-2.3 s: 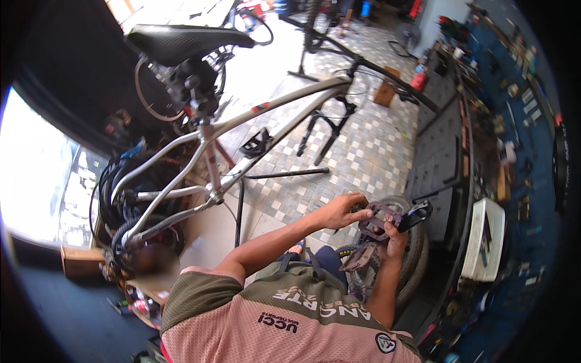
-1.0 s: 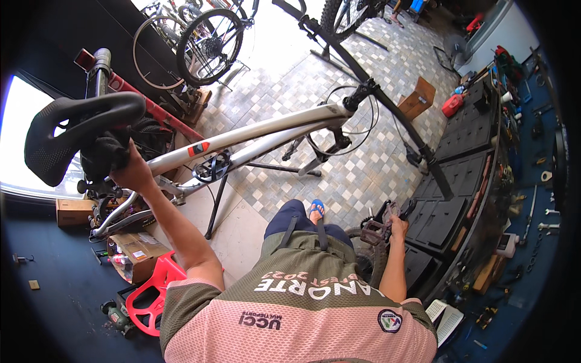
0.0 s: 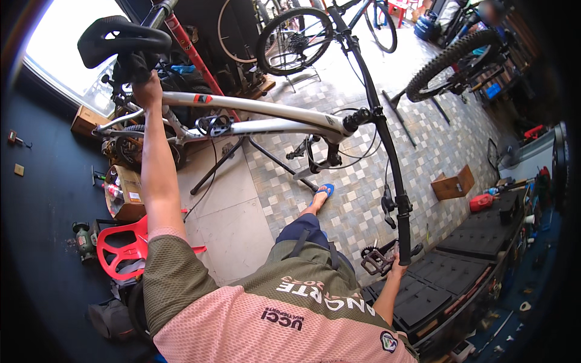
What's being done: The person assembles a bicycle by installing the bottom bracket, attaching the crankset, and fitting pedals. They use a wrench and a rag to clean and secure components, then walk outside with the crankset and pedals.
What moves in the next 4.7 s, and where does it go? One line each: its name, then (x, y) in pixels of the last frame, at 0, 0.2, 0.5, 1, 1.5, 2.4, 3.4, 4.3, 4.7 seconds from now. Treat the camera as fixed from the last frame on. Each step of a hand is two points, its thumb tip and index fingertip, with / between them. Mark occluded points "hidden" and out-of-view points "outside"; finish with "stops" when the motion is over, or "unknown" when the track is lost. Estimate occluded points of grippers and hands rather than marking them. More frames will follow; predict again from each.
black crankset with pedals: (385, 257) (391, 265) (390, 256) (386, 235) (409, 224) (391, 129) (406, 82) (443, 39) (448, 31)
silver bicycle frame with saddle and handlebar: (238, 114) (238, 108) (222, 99) (224, 96) (250, 98) (284, 83) outside hidden hidden
left hand: (154, 70)/(144, 72) (152, 70)/(141, 77) (145, 74)/(133, 82) (144, 79)/(134, 87) (349, 89)/(324, 77) (346, 110)/(342, 77) (339, 7)/(312, 1) (423, 5)/(419, 5) (422, 24)/(417, 26)
right hand: (398, 253)/(397, 253) (400, 257)/(400, 257) (401, 255)/(401, 254) (393, 237)/(396, 236) (414, 220)/(416, 218) (391, 124)/(391, 122) (406, 79)/(406, 78) (447, 41)/(449, 41) (449, 31)/(449, 31)

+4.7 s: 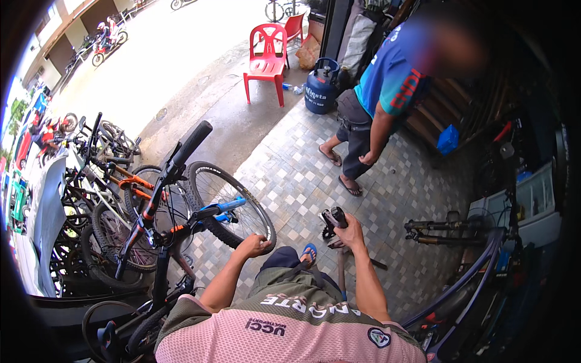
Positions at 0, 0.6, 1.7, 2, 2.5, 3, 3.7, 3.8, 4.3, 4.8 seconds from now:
black crankset with pedals: (334, 227) (304, 118) (219, 50) (205, 39) (203, 24) (215, 13) (233, 7) (235, 4) outside outside
left hand: (270, 243)/(263, 245) (258, 201)/(258, 206) (210, 126)/(213, 131) (180, 94)/(180, 99) (182, 74)/(182, 76) (184, 53)/(183, 54) (203, 30)/(202, 32) (204, 30)/(203, 32) (225, 5)/(224, 6) (237, 7)/(235, 9)
right hand: (337, 228)/(340, 220) (308, 115)/(305, 111) (223, 49)/(224, 49) (205, 38)/(206, 38) (203, 24)/(204, 24) (216, 12)/(218, 12) (234, 5)/(236, 6) (237, 3)/(238, 4) outside outside

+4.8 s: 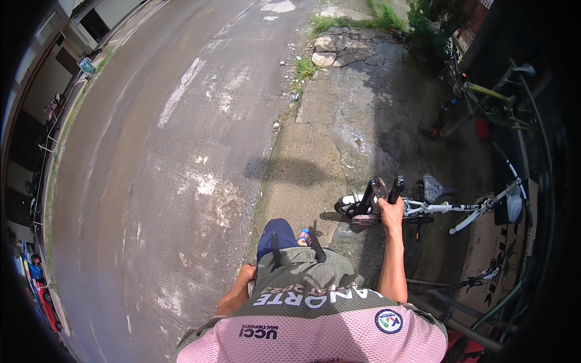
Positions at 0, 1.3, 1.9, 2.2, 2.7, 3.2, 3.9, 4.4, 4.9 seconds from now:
black crankset with pedals: (374, 201) (413, 38) (439, 33) (458, 43) (481, 58) (497, 82) (507, 88) stops
dark metal door with red inner side: hidden hidden (486, 57) (486, 57) (486, 57) (486, 57) (507, 60) (507, 65) (485, 35)
left hand: (259, 268)/(256, 271) (329, 57)/(329, 60) (394, 13)/(392, 15) (414, 26)/(412, 27) (448, 43)/(444, 44) (482, 58)/(480, 59) (505, 66)/(503, 64) (501, 69)/(501, 67) (493, 56)/(492, 55)
right hand: (380, 199)/(383, 198) (415, 37)/(418, 41) (441, 33)/(444, 37) (457, 41)/(461, 46) (482, 58)/(485, 62) (498, 81)/(500, 85) (508, 89)/(510, 91) stops

